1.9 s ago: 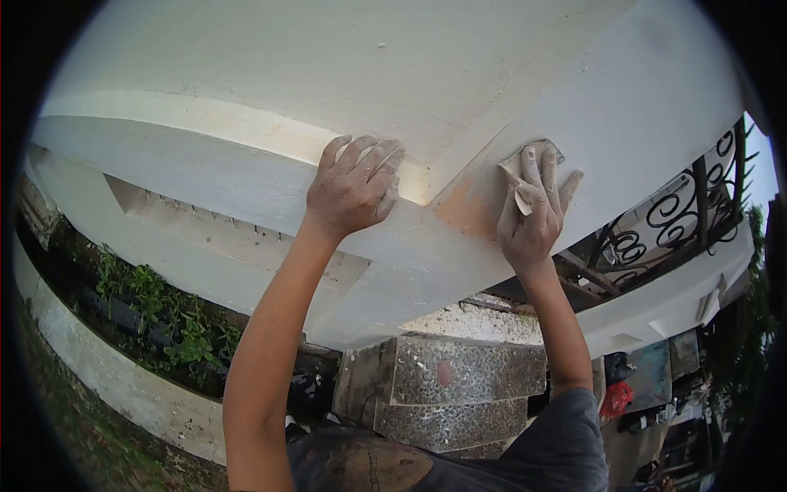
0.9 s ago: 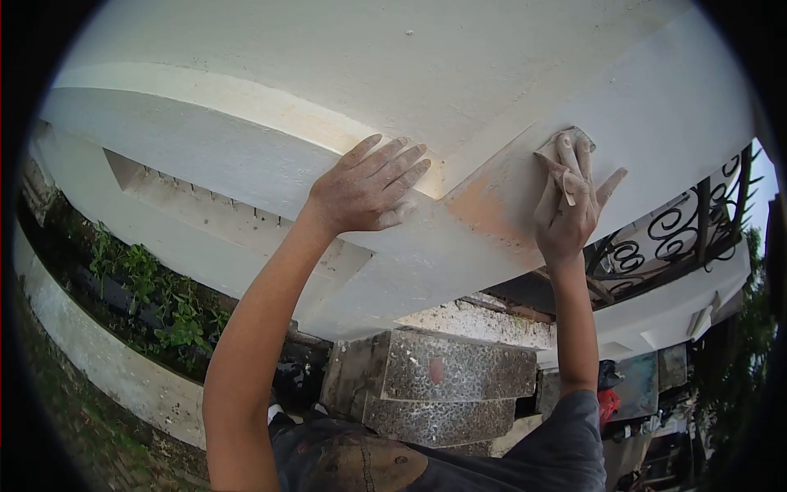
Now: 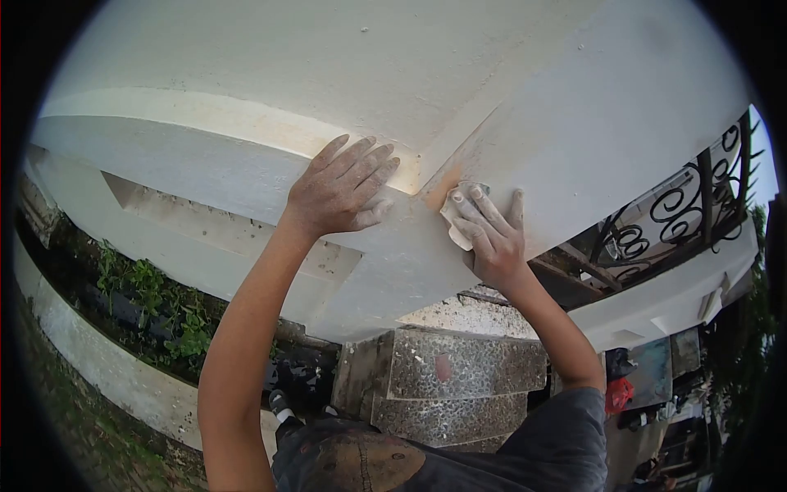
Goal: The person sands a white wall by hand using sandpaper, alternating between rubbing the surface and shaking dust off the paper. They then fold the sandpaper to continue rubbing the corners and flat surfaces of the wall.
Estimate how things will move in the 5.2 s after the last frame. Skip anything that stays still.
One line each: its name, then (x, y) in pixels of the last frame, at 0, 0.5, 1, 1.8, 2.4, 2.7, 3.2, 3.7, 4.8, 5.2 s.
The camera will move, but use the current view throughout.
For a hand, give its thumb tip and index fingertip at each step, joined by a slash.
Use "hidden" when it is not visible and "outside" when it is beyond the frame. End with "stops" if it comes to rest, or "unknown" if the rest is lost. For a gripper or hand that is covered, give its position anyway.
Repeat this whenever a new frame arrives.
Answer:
worn piece of sandpaper: (462, 207) (480, 198) (560, 138) (471, 191) (557, 105) (533, 104) (457, 175) (474, 192) (352, 362) (361, 343)
right hand: (463, 228)/(460, 225) (488, 211)/(485, 209) (524, 168)/(528, 166) (471, 216)/(468, 212) (528, 138)/(528, 134) (512, 144)/(509, 137) (459, 203)/(455, 199) (485, 208)/(479, 207) (353, 359)/(354, 354) (368, 345)/(367, 340)

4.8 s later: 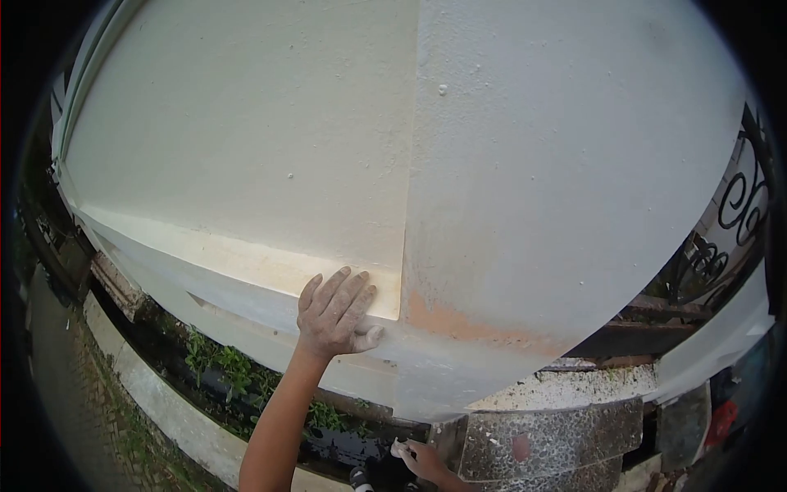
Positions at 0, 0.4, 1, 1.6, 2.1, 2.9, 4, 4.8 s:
worn piece of sandpaper: (402, 453) (405, 438) (418, 463) (360, 477) outside outside hidden hidden
left hand: (384, 323)/(371, 291) (383, 321)/(371, 284) (372, 429)/(383, 419) (358, 486)/(359, 481) outside outside outside outside
right hand: (402, 451)/(405, 446) (411, 441)/(412, 435) (432, 466)/(428, 459) (383, 491)/(397, 477) outside/(395, 474) outside/(392, 487) unknown

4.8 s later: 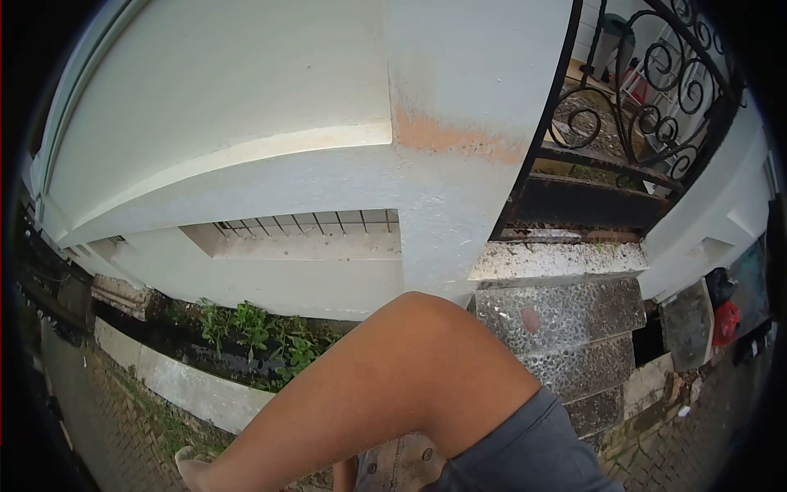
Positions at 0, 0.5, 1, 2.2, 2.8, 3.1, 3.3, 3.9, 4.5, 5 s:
worn piece of sandpaper: hidden (386, 350) (432, 326) (425, 57) (429, 56) (423, 128) (435, 40) (430, 43) (432, 140) (444, 55)
left hand: (345, 376)/(344, 370) (367, 357)/(369, 346) (380, 169)/(375, 139) (361, 130)/(357, 121) (361, 133)/(357, 123) stops
right hand: (235, 485)/(220, 476) (391, 357)/(376, 335) (430, 330)/(430, 322) (432, 80)/(415, 74) (440, 84)/(414, 84) (442, 133)/(419, 127) (436, 100)/(412, 89) (436, 98)/(413, 85) (449, 157)/(427, 148) (449, 100)/(427, 86)

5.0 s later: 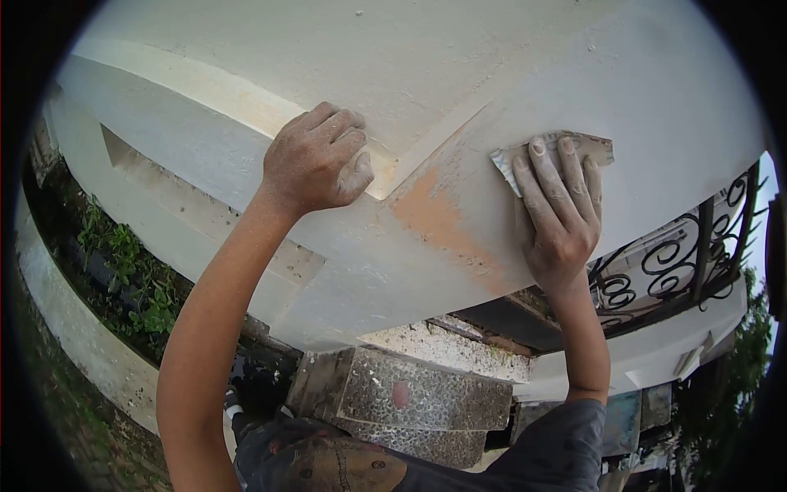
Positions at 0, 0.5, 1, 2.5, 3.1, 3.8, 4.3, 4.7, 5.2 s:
worn piece of sandpaper: (551, 159) (437, 237) (561, 147) (541, 122) (528, 112) (502, 139) (521, 151) (493, 176) (468, 188)
right hand: (504, 210)/(497, 176) (442, 268)/(420, 248) (495, 214)/(484, 181) (489, 185)/(476, 150) (504, 159)/(494, 120) (490, 186)/(477, 151) (500, 187)/(491, 156) (480, 215)/(467, 189) (472, 226)/(458, 203)

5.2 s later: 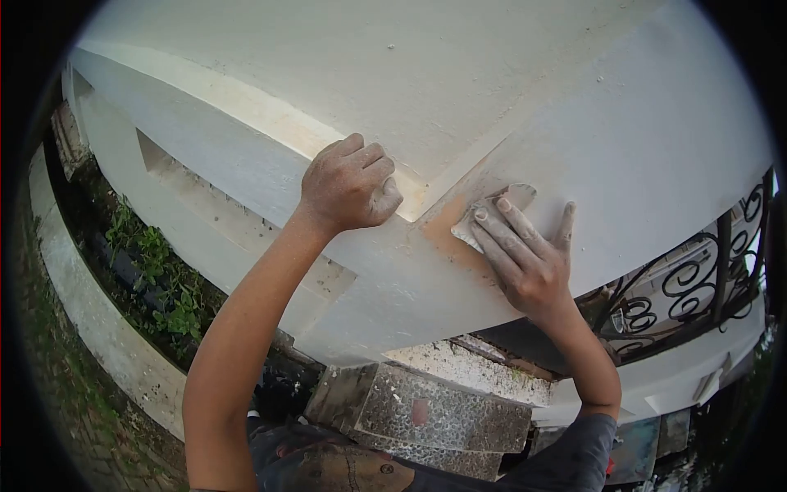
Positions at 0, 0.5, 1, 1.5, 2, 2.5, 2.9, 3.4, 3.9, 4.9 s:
worn piece of sandpaper: (492, 213) (588, 147) (461, 212) (514, 159) (540, 163) (485, 199) (532, 159) (631, 118) (501, 191) (488, 185)
right hand: (495, 248)/(482, 226) (544, 190)/(537, 163) (469, 247)/(457, 224) (504, 204)/(505, 188) (519, 196)/(518, 190) (488, 235)/(478, 214) (524, 201)/(507, 183) (598, 157)/(589, 123) (486, 231)/(471, 211) (471, 230)/(461, 198)

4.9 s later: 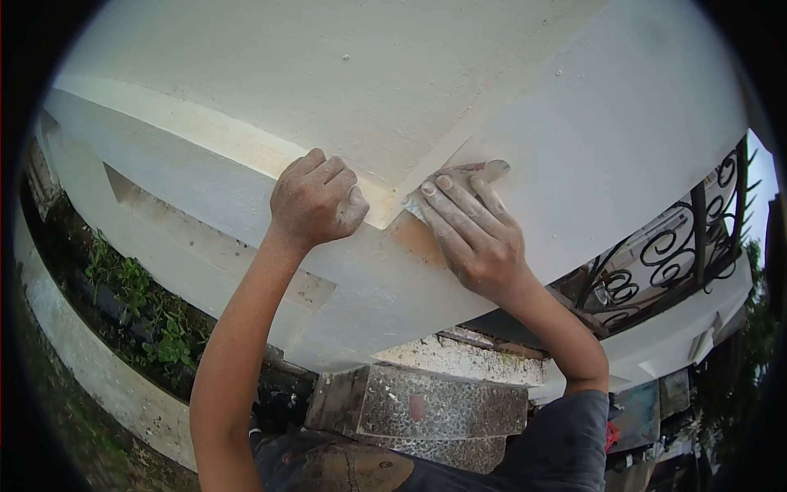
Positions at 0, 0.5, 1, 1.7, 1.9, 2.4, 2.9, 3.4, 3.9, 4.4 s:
worn piece of sandpaper: (453, 186) (418, 225) (546, 156) (463, 207) (492, 195) (454, 233) (573, 149) (515, 186) (446, 232) (532, 164)
right hand: (441, 232)/(427, 202) (426, 263)/(405, 248) (509, 205)/(502, 182) (461, 252)/(448, 229) (478, 237)/(472, 215) (461, 268)/(451, 256) (535, 200)/(535, 176) (491, 229)/(489, 210) (454, 263)/(447, 255) (521, 203)/(514, 191)

